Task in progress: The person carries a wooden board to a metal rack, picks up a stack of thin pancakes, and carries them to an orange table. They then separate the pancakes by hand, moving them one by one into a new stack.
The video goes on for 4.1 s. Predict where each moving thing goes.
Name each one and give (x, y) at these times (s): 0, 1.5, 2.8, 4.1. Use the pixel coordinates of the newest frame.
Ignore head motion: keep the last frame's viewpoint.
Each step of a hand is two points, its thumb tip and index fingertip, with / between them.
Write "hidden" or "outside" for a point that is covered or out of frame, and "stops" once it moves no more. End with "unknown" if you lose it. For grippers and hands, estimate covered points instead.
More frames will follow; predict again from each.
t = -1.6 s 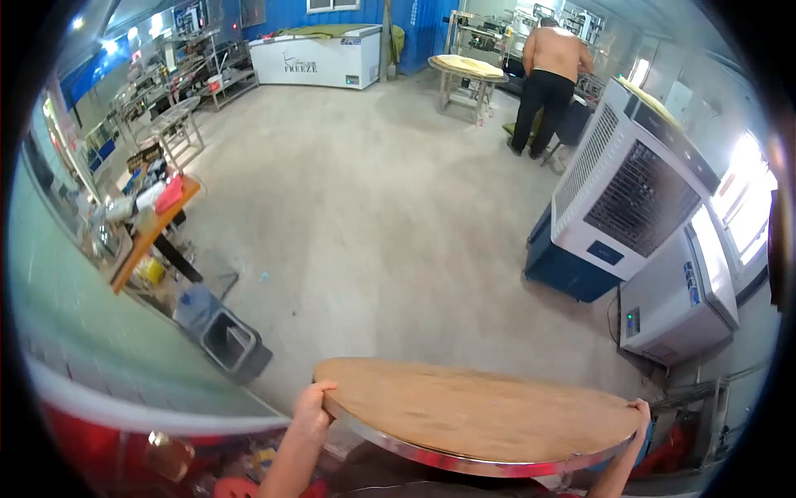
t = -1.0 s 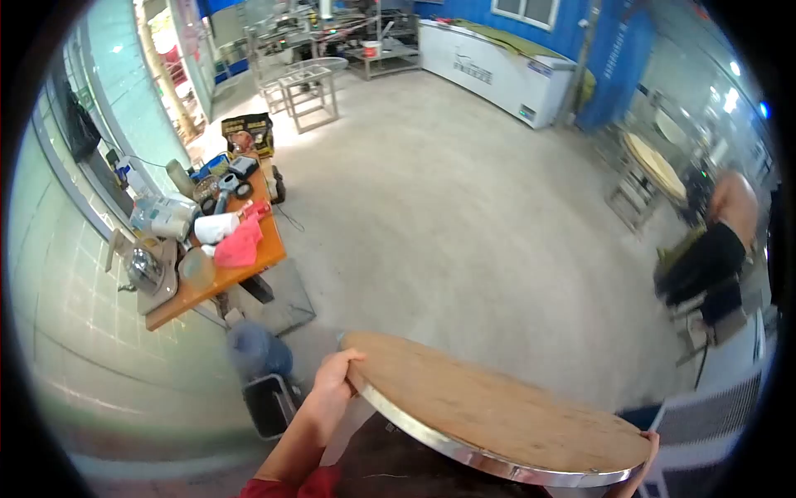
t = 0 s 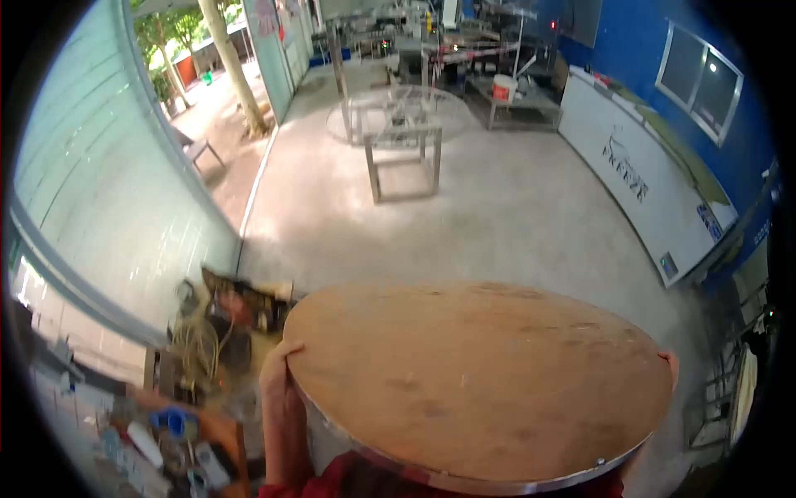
round wooden board with metal rim: (479, 380) (394, 108) hidden hidden
left hand: (299, 344)/(309, 331) (344, 121)/(342, 124) (503, 139)/(504, 139) (736, 343)/(735, 345)
right hand: (663, 360)/(655, 355) (459, 116)/(462, 120) (596, 305)/(590, 310) (696, 429)/(692, 435)

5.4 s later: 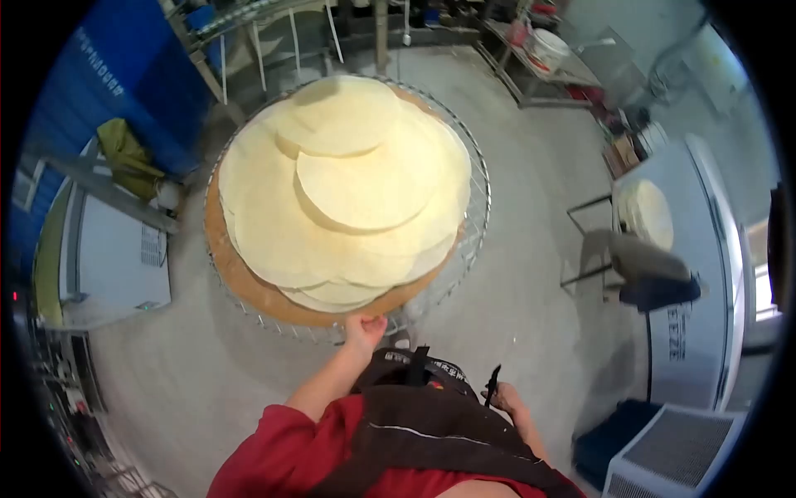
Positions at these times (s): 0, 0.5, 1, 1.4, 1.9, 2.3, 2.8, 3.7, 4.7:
round wooden board with metal rim: (336, 205) (348, 188) (348, 180) (349, 193) (343, 194) (351, 209) (351, 211) (341, 199) (345, 200)
stack of thin pancakes: (346, 193) (354, 175) (354, 172) (357, 179) (347, 184) (355, 196) (355, 201) (345, 194) (347, 194)
round metal wire rack: (348, 209) (354, 195) (352, 190) (353, 199) (349, 203) (357, 216) (357, 219) (350, 203) (353, 205)
left hand: (367, 316)/(369, 311) (351, 320)/(350, 314) (361, 316)/(357, 309) (365, 336)/(369, 331) (489, 457)/(491, 454) (494, 426)/(494, 423) (495, 422)/(495, 421) (478, 429)/(478, 430) (446, 424)/(447, 421)
right hand: (484, 393)/(488, 388) (487, 169)/(485, 176) (485, 171)/(468, 180) (475, 190)/(466, 202) (453, 203)/(443, 212) (459, 267)/(449, 261) (436, 298)/(426, 293) (446, 226)/(433, 239) (451, 237)/(430, 251)

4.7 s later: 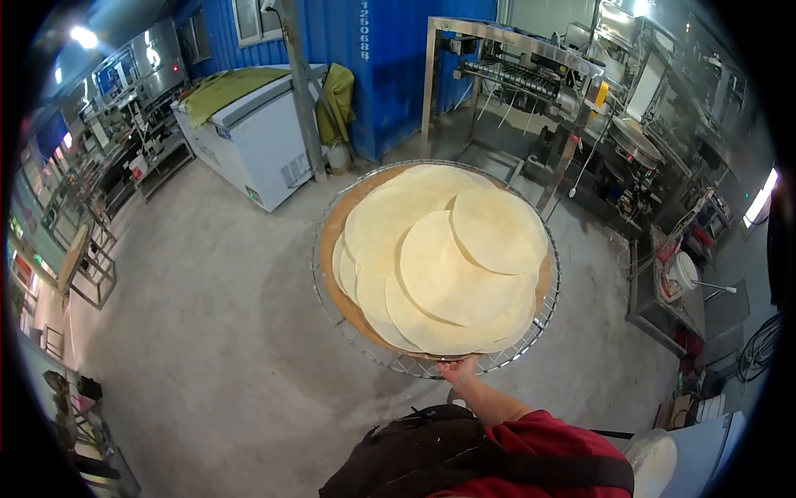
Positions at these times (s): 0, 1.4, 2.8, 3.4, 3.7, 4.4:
round wooden board with metal rim: (435, 261) (459, 255) (454, 249) stops
stack of thin pancakes: (440, 259) (461, 255) stops
left hand: (327, 461)/(331, 462) (417, 354)/(419, 339) (397, 350)/(403, 344) (401, 344)/(411, 340) (402, 346)/(408, 340) (397, 341)/(400, 337)
right hand: (475, 344)/(453, 342) (462, 350)/(444, 354) (548, 287)/(535, 298) (538, 301)/(525, 305) (538, 302)/(524, 302) unknown

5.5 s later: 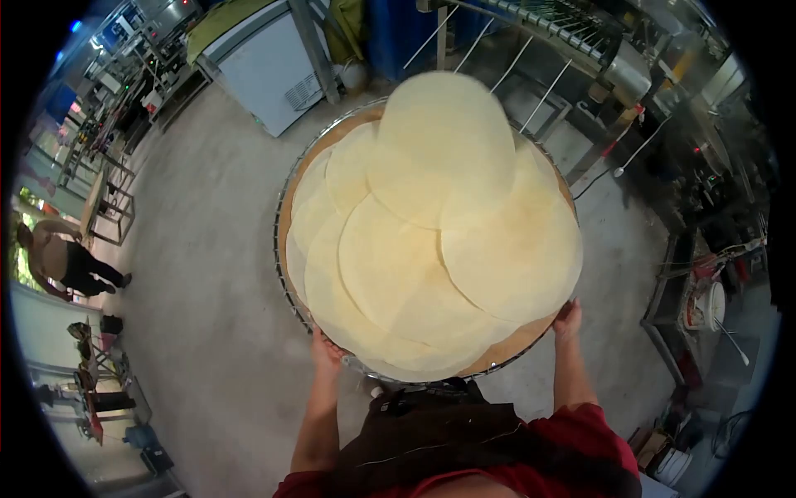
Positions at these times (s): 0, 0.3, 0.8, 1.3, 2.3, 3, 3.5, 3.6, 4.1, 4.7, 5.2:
round wooden board with metal rim: (425, 243) (412, 262) (393, 276) (332, 348) (195, 454) outside outside hidden hidden hidden hidden
stack of thin pancakes: (432, 247) (416, 262) (390, 283) (329, 354) (195, 462) outside outside hidden hidden hidden hidden
left hand: (317, 325)/(331, 324) (294, 347)/(307, 341) (289, 362)/(299, 350) (265, 411)/(275, 400) outside/(222, 488) outside unknown
right hand: (573, 298)/(560, 290) (577, 274)/(567, 265) (559, 297)/(554, 285) unknown

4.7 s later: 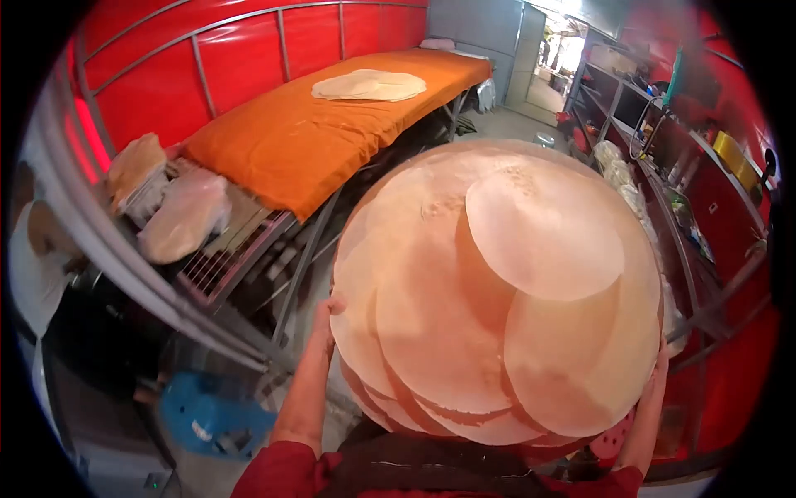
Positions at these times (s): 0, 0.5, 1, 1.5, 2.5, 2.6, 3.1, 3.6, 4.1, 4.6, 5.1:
round wooden board with metal rim: (498, 295) (460, 150) (417, 105) (398, 97) (411, 70) (436, 67) (513, 190) (530, 396) outside hidden hidden
stack of thin pancakes: (496, 296) (459, 150) (416, 103) (386, 76) (408, 54) (408, 54) hidden hidden hidden hidden hidden
left hand: (340, 302)/(353, 296) (369, 153)/(377, 156) (347, 107)/(351, 108) (326, 90)/(329, 91) (337, 71)/(339, 72) (384, 83)/(386, 86) (504, 163)/(505, 171) (566, 301)/(565, 309) (607, 466)/(600, 469) unknown
right hand: (658, 341)/(646, 333) (587, 173)/(577, 170) (514, 105)/(507, 106) (473, 88)/(471, 90) (480, 70)/(477, 72) (500, 86)/(500, 88) (550, 264)/(550, 265) outside outside unknown

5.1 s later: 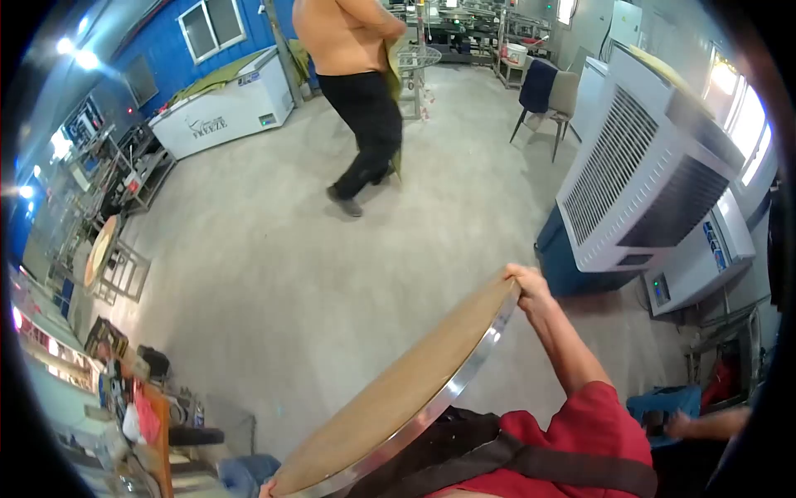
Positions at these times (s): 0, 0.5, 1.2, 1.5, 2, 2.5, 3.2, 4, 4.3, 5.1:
round wooden board with metal rim: (398, 392) (302, 149) (318, 43) (330, 30) (369, 20) (377, 31) (384, 47) (387, 44) (391, 47) hidden
left hand: (280, 490)/(283, 480) (205, 246)/(209, 248) (253, 93)/(248, 97) (289, 50)/(282, 50) (320, 35)/(319, 36) (344, 35)/(346, 37) (350, 60)/(350, 63) (342, 67)/(340, 67) (335, 71)/(335, 72) (417, 107)/(420, 109)
right hand: (505, 272)/(508, 276) (404, 153)/(407, 153) (372, 50)/(371, 51) (383, 25)/(382, 26) (411, 32)/(412, 33) (420, 37)/(422, 38) (415, 63)/(418, 68) (410, 63)/(412, 67) (412, 72)/(415, 76) (346, 169)/(344, 177)

